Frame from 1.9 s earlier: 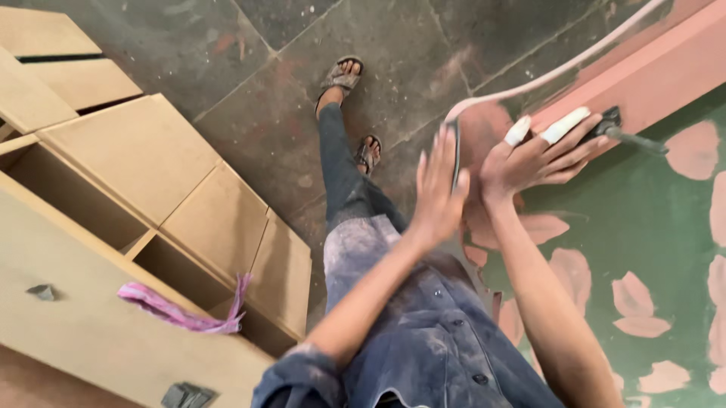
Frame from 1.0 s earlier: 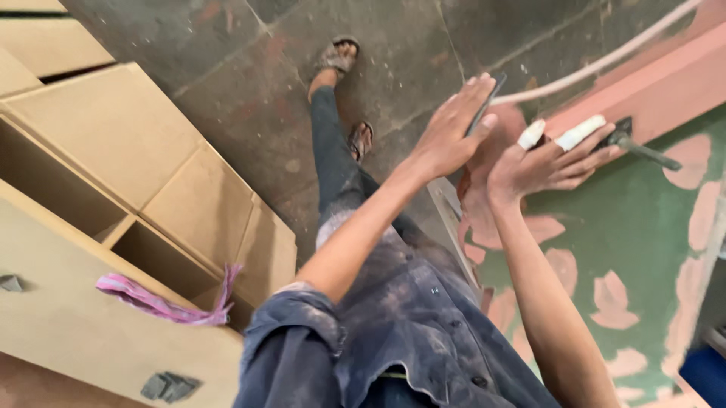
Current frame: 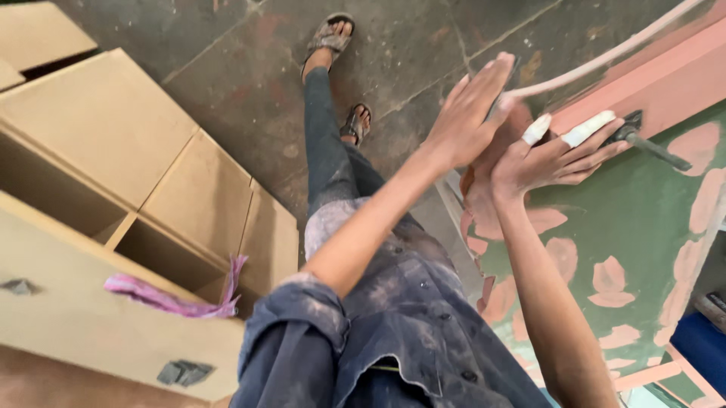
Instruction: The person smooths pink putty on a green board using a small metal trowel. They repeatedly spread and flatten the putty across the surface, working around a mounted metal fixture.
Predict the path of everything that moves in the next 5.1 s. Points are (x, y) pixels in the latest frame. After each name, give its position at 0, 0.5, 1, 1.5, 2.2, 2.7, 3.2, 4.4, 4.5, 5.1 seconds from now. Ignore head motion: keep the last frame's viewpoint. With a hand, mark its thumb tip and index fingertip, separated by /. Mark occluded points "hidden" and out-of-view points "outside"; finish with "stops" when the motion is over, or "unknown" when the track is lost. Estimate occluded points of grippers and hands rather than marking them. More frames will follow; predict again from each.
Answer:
small flat dark gray smoothing tool: (505, 86) (485, 116) (468, 143) (452, 168) (442, 166) (447, 174) (449, 155) (420, 159) (415, 160) (433, 175)
left hand: (511, 107)/(508, 60) (475, 142)/(442, 115) (454, 118)/(421, 110) (443, 133)/(463, 119) (429, 147)/(445, 135) (455, 147)/(436, 129) (477, 162)/(449, 126) (428, 174)/(421, 144) (424, 179)/(420, 141) (454, 136)/(457, 137)
right hand: (551, 116)/(608, 116) (549, 112)/(603, 111) (538, 107)/(590, 103) (538, 100)/(591, 98) (537, 104)/(587, 99) (540, 94)/(594, 90) (556, 85)/(615, 79) (485, 163)/(513, 139) (485, 161)/(509, 138) (482, 164)/(505, 141)

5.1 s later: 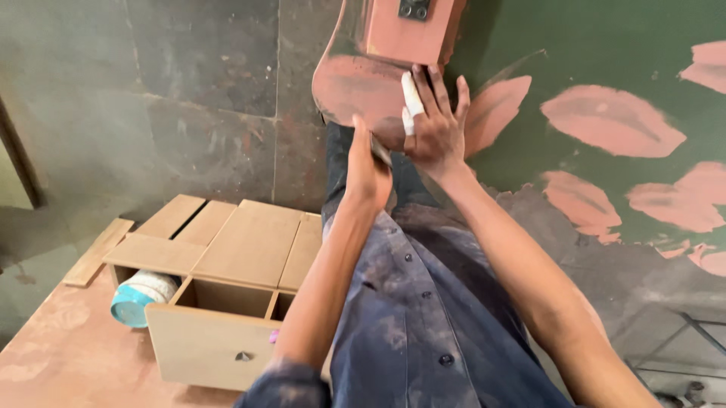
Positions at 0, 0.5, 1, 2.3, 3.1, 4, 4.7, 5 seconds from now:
small flat dark gray smoothing tool: (380, 151) (388, 154) (396, 162) (394, 161) (403, 134) (375, 138) (362, 141) (360, 138)
left hand: (358, 115)/(383, 104) (350, 124)/(387, 106) (359, 136)/(386, 120) (372, 148)/(379, 135) (368, 142)/(397, 123) (322, 122)/(376, 101) (312, 120)/(340, 99) (307, 127)/(324, 112)
right hand: (407, 111)/(409, 77) (407, 111)/(409, 75) (408, 113)/(409, 77) (409, 112)/(408, 77) (393, 125)/(409, 79) (404, 106)/(406, 70) (409, 110)/(410, 75) (411, 109)/(412, 75)

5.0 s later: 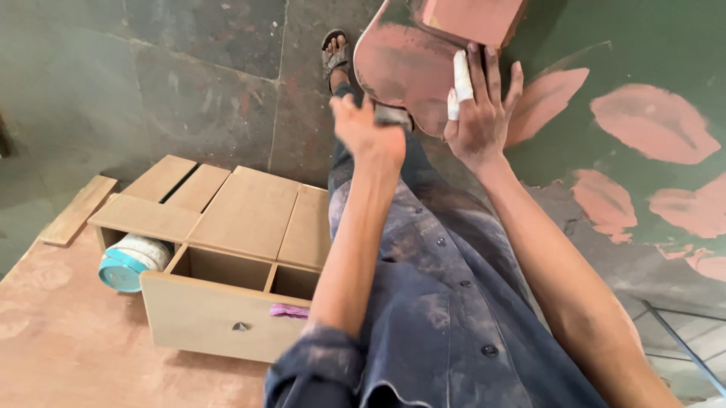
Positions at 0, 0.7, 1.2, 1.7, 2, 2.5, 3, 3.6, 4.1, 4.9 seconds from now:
small flat dark gray smoothing tool: (391, 116) hidden hidden (309, 126) (303, 141) (337, 177) (377, 220) (384, 98) (378, 100) (361, 113)
left hand: (336, 99)/(354, 84) (386, 74)/(341, 59) (381, 54)/(351, 6) (312, 131)/(277, 101) (311, 136)/(295, 108) (393, 76)/(390, 40) (380, 208)/(380, 200) (328, 53)/(339, 31) (357, 49)/(373, 35) (383, 62)/(393, 52)
right hand: (456, 91)/(464, 53) (460, 90)/(467, 52) (470, 94)/(481, 56) (398, 92)/(385, 62) (403, 178)/(398, 164) (436, 210)/(443, 184) (403, 235)/(380, 195) (382, 95)/(391, 83) (381, 96)/(370, 91) (352, 119)/(365, 107)

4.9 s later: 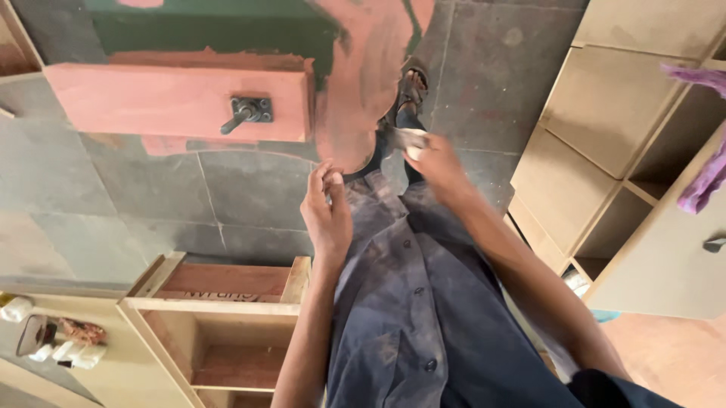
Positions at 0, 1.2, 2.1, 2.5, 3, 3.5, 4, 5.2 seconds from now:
small flat dark gray smoothing tool: (405, 138) (404, 129) (410, 114) (409, 107) (407, 123) (410, 110) (422, 93) (411, 99)
left hand: (334, 174)/(329, 162) (371, 57)/(370, 34) (381, 33)/outside (384, 37)/outside (376, 36)/outside (377, 36)/outside (378, 35)/outside (374, 38)/(363, 3)
right hand: (410, 148)/(400, 134) (413, 118)/(403, 97) (399, 130)/(392, 96) (395, 124)/(392, 93) (404, 127)/(406, 108) (401, 126)/(398, 103) (435, 87)/(433, 76) (398, 109)/(395, 90)

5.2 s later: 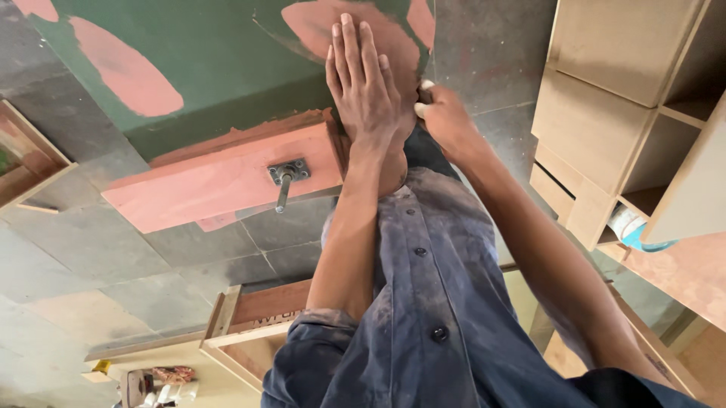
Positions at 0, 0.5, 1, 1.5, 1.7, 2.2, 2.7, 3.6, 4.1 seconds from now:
small flat dark gray smoothing tool: (424, 96) (427, 106) (428, 107) (451, 114) (444, 104) (465, 119) (390, 102) (460, 105) (450, 120)
left hand: (378, 55)/(359, 25) (379, 54)/(360, 24) (381, 55)/(362, 26) (376, 57)/(357, 26) (369, 57)/(351, 26) (361, 61)/(341, 29) stops
right hand: (415, 111)/(405, 92) (433, 114)/(415, 90) (433, 114)/(420, 97) (461, 129)/(449, 115) (448, 120)/(440, 97) (468, 131)/(450, 112) (399, 120)/(396, 112) (471, 118)/(451, 98) (463, 129)/(441, 117)

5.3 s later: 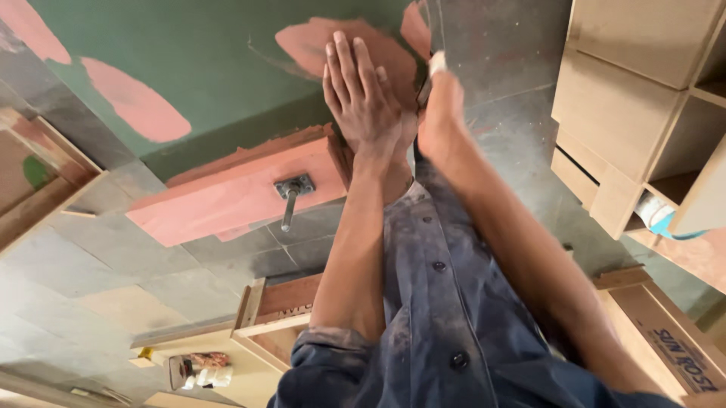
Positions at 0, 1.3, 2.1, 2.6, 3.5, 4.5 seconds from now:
small flat dark gray smoothing tool: (425, 91) (434, 13) (441, 31) (434, 89) outside (491, 16)
left hand: (376, 65)/(354, 36) (380, 70)/(359, 44) (380, 69)/(360, 42) (381, 67)/(361, 40) (388, 60)/(367, 31) (431, 86)/(396, 36)
right hand: (443, 58)/(415, 55) (444, 11)/(433, 37) (461, 24)/(435, 9) (453, 49)/(432, 39) outside (498, 31)/outside

